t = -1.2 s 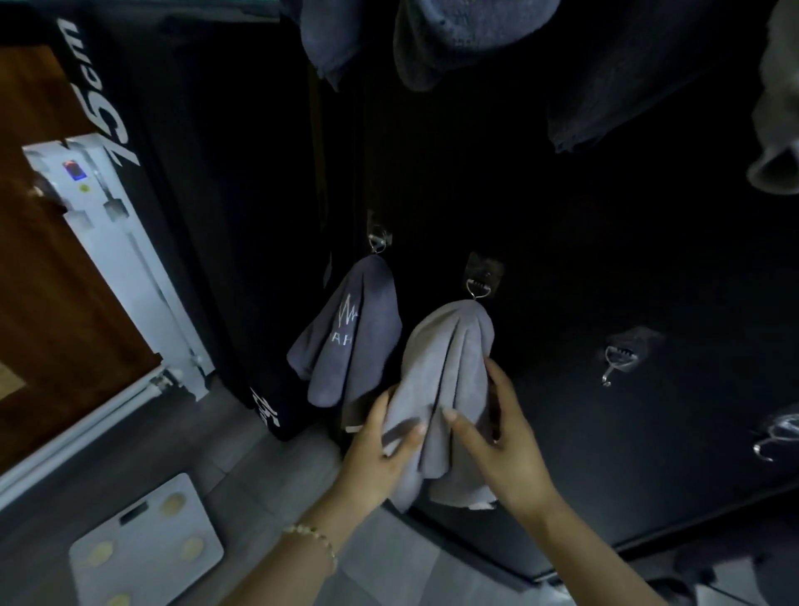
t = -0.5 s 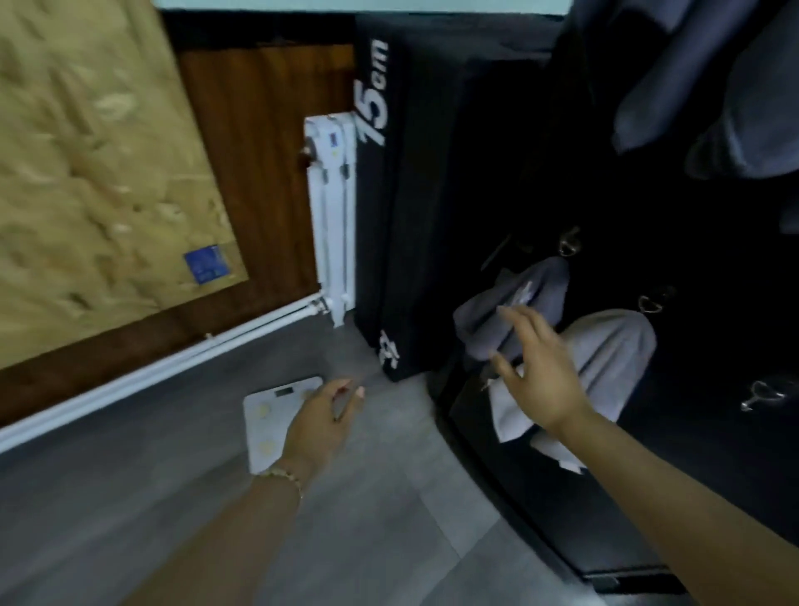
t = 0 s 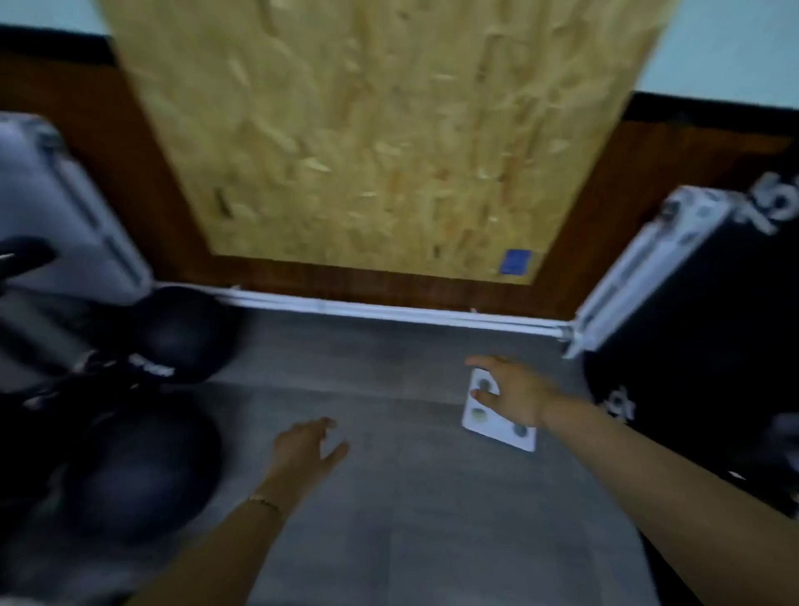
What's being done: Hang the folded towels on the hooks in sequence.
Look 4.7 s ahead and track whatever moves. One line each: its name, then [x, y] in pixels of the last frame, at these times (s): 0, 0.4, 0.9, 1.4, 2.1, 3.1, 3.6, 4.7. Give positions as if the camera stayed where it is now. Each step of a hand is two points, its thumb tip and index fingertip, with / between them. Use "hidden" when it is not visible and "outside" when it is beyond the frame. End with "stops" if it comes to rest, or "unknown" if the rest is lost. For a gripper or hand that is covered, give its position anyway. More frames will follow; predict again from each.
dark gray towel with white logo: hidden hidden outside outside outside outside outside [773, 438]
left hand: [348, 433]/[337, 412] outside outside outside outside unknown
right hand: [471, 390]/[464, 358] outside outside outside outside unknown

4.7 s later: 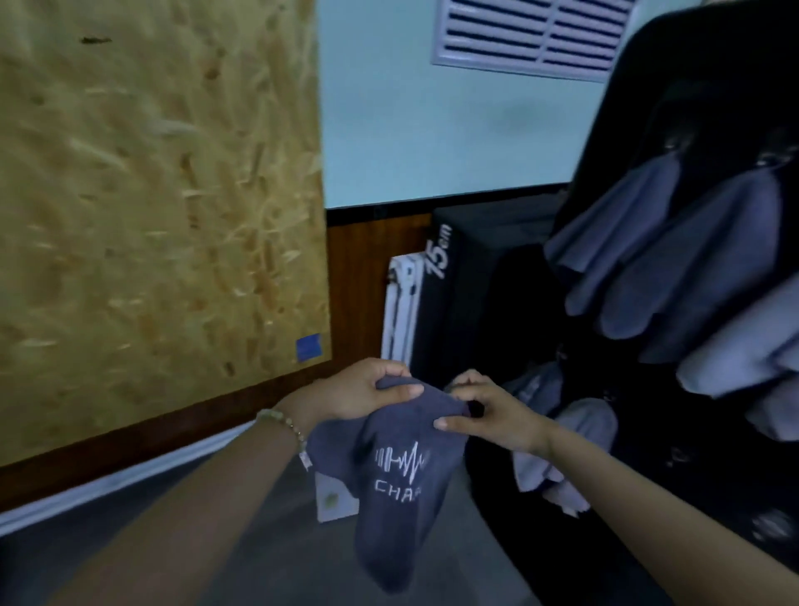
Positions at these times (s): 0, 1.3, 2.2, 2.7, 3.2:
dark gray towel with white logo: [393, 469] [663, 510] [657, 500] [665, 503] [651, 515]
left hand: [421, 386]/[409, 395] [664, 464]/[683, 449] [655, 482]/[647, 460] [669, 489]/[658, 484] [652, 487]/[641, 486]
right hand: [436, 422]/[436, 420] [700, 492]/[693, 476] [682, 493]/[704, 482] [672, 498]/[685, 487] [670, 494]/[672, 492]

